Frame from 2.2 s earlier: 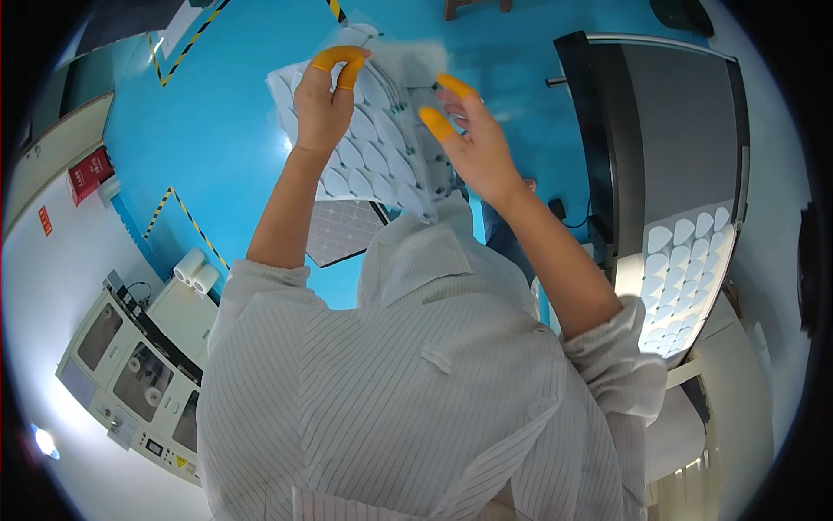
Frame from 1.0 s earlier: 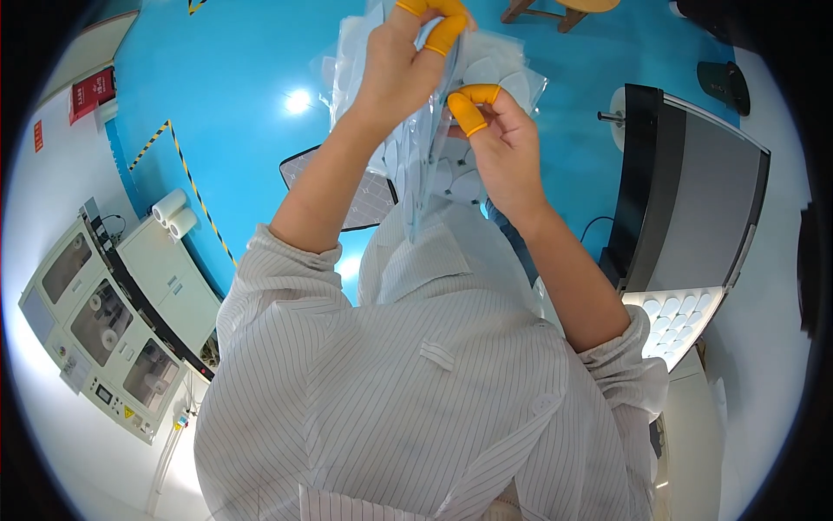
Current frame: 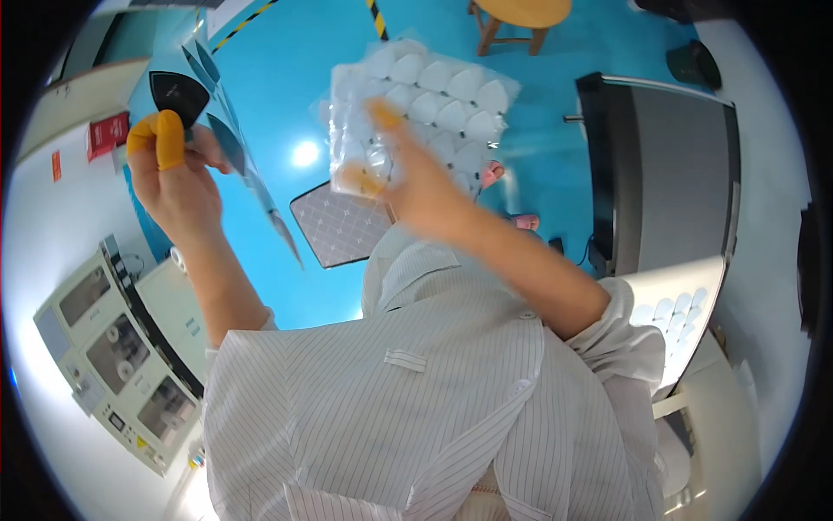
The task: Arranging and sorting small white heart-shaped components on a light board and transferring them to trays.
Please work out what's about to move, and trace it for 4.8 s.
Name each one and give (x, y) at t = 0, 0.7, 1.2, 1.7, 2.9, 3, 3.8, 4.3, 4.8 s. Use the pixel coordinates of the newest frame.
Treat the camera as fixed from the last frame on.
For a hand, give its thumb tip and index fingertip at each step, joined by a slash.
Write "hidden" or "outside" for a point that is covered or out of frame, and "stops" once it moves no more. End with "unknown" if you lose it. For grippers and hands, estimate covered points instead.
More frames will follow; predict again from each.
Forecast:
clear film sheet with white heart-shaped pieces: (221, 130) (700, 206) (667, 219) (657, 230) (663, 255) (668, 259) (689, 279) stops
clear film sheet with white heart-shaped pieces: (429, 117) (429, 117) (429, 117) (429, 117) (429, 117) (429, 117) (418, 83) (433, 75) (425, 63)
left hand: (172, 134)/(174, 114) (651, 112)/(657, 117) (714, 163)/(711, 155) (721, 195)/(717, 189) (580, 120)/(569, 107) (507, 112)/(489, 100) (485, 80)/(479, 71) (498, 27)/(503, 24) (488, 13)/(504, 12)
right hand: (379, 168)/(394, 116) (722, 380)/(732, 367) (659, 307)/(660, 303) (660, 311)/(658, 308) (658, 321)/(657, 326) (659, 319)/(659, 326) (524, 114)/(528, 103) (518, 41)/(513, 39) (509, 28)/(501, 26)

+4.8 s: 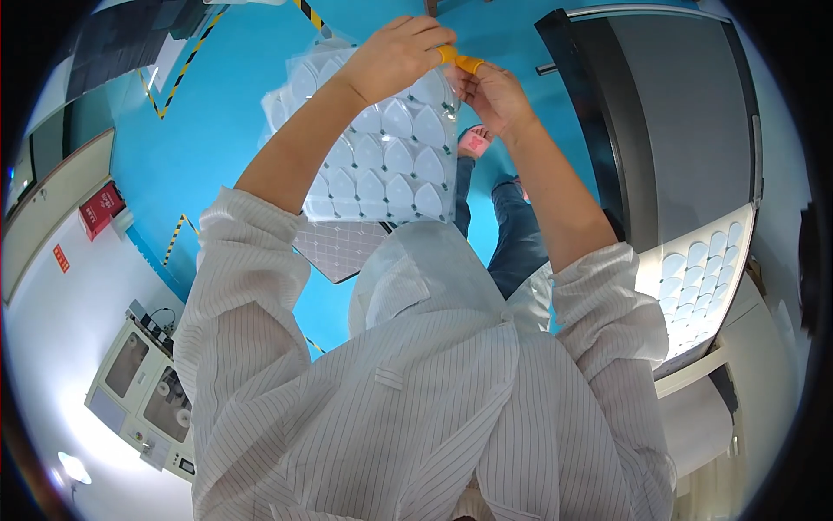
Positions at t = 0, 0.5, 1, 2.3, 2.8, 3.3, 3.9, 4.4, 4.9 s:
clear film sheet with white heart-shaped pieces: (380, 143) (208, 162) (216, 227) (693, 133) (677, 129) (672, 147) (676, 147) (697, 176) (697, 176)
clear film sheet with white heart-shaped pieces: hidden (363, 113) (378, 85) (378, 85) (378, 85) hidden hidden (312, 32) (304, 20)
left hand: (430, 60)/(450, 52) (120, 276)/(122, 274) (77, 321)/(67, 309) unknown
right hand: (462, 60)/(451, 60) (459, 79)/(474, 68) (246, 234)/(210, 139) (682, 244)/(678, 244) (676, 229)/(671, 229) (680, 236)/(673, 239) (680, 232)/(676, 244) (673, 241)/(677, 254) outside

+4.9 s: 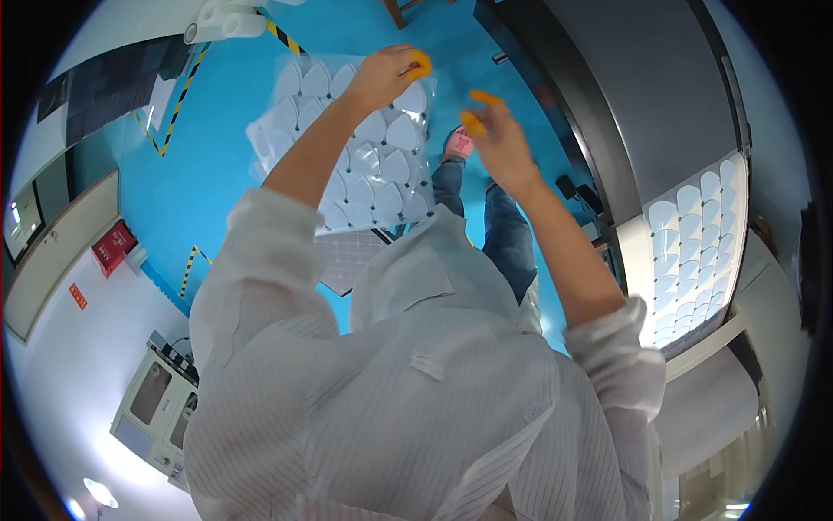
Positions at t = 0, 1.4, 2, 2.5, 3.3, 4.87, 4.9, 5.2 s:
clear film sheet with white heart-shaped pieces: (358, 141) (166, 215) (774, 269) (688, 117) (679, 101) (663, 94) (666, 92) (693, 82)
left hand: (420, 71)/(425, 64) (63, 294)/(41, 252) outside outside outside outside outside outside
right hand: (469, 118)/(474, 101) (273, 248)/(242, 216) (782, 349)/(790, 320) (660, 211)/(660, 196) (677, 200)/(673, 199) (682, 207)/(682, 202) (682, 206)/(680, 201) (753, 196)/(751, 188)

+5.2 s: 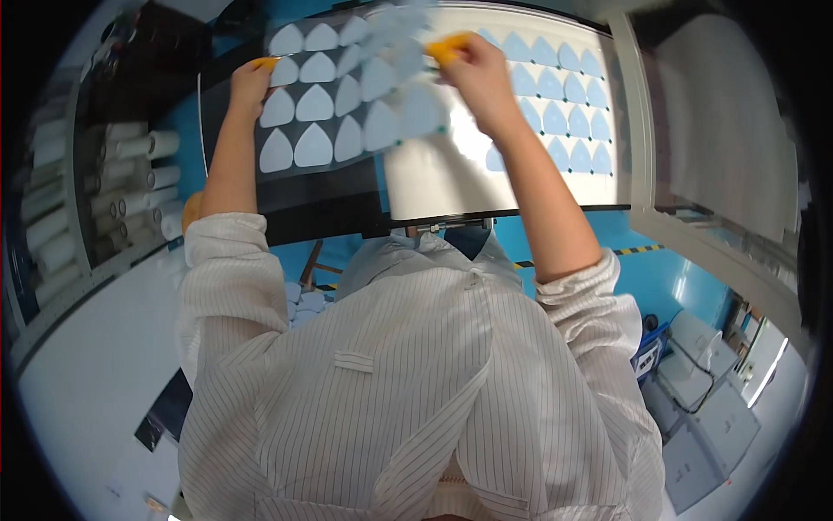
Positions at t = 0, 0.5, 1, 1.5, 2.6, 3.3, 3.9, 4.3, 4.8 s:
clear film sheet with white heart-shaped pieces: (349, 91) (368, 113) (367, 110) (347, 101) (373, 112) (373, 116) (410, 126) stops
left hand: (268, 68)/(276, 60) (270, 97)/(275, 87) (275, 97)/(279, 86) (259, 91)/(265, 81) (286, 95)/(291, 89) (313, 104)/(299, 89) (317, 162)/(306, 138) (524, 233)/(528, 204) unknown
right hand: (437, 60)/(436, 55) (476, 124)/(478, 122) (471, 128)/(475, 124) (440, 92)/(445, 87) (471, 124)/(477, 123) (466, 135)/(484, 126) (527, 267)/(534, 252) (647, 314)/(658, 304) (743, 381)/(752, 379)

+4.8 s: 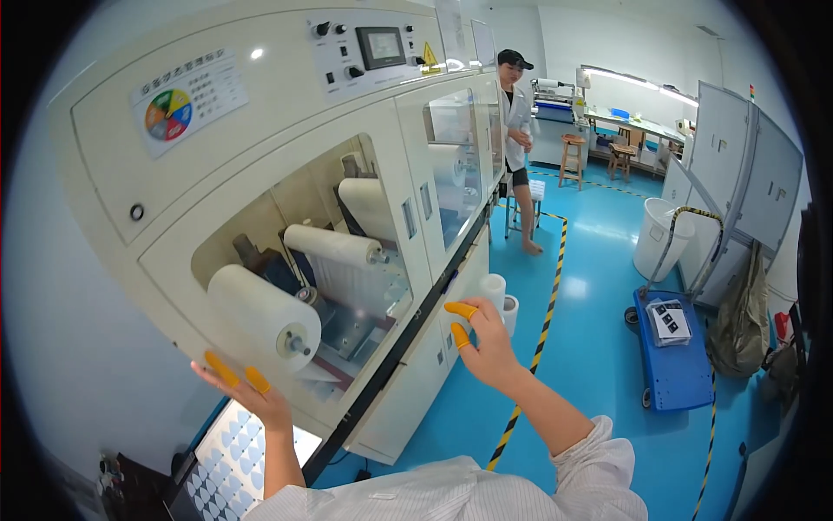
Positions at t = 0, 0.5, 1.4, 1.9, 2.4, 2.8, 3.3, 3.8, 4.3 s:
left hand: (251, 368)/(212, 360) (252, 358)/(204, 370) outside outside outside unknown
right hand: (460, 329)/(453, 308) (420, 307)/(411, 292) (445, 520)/outside outside outside outside outside outside outside

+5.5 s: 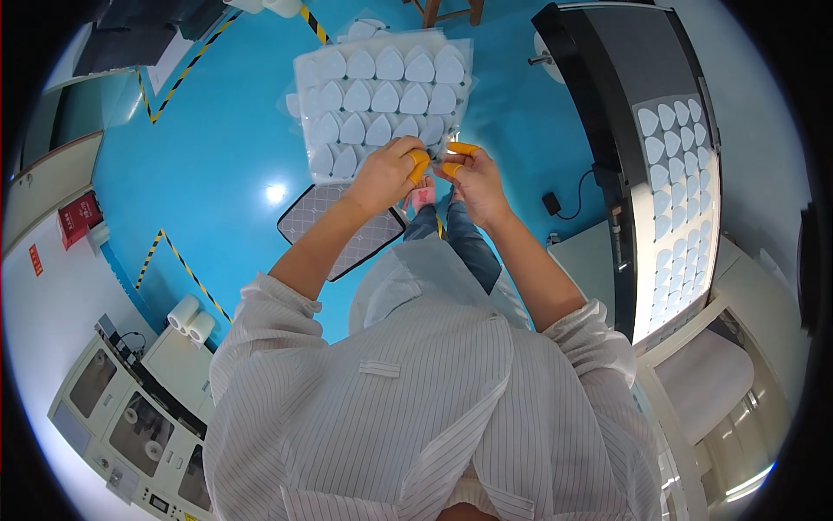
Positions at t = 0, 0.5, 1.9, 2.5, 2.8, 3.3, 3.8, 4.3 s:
bunch of clear film sheets with black-backed white hearts: (384, 111) (305, 74) (385, 113) (240, 71) (368, 111) (375, 114) (374, 118) (234, 103)
left hand: (418, 170)/(423, 159) (230, 94)/(220, 94) (427, 170)/(430, 155) (260, 117)/(250, 106) (407, 154)/(402, 143) (420, 165)/(427, 147) (425, 163)/(427, 144) (154, 124)/(143, 123)
right hand: (449, 167)/(451, 150) (460, 177)/(462, 167) (457, 158)/(457, 154) (458, 173)/(458, 159) (443, 164)/(444, 153) (446, 161)/(444, 151) (443, 160)/(442, 152) (474, 175)/(472, 165)

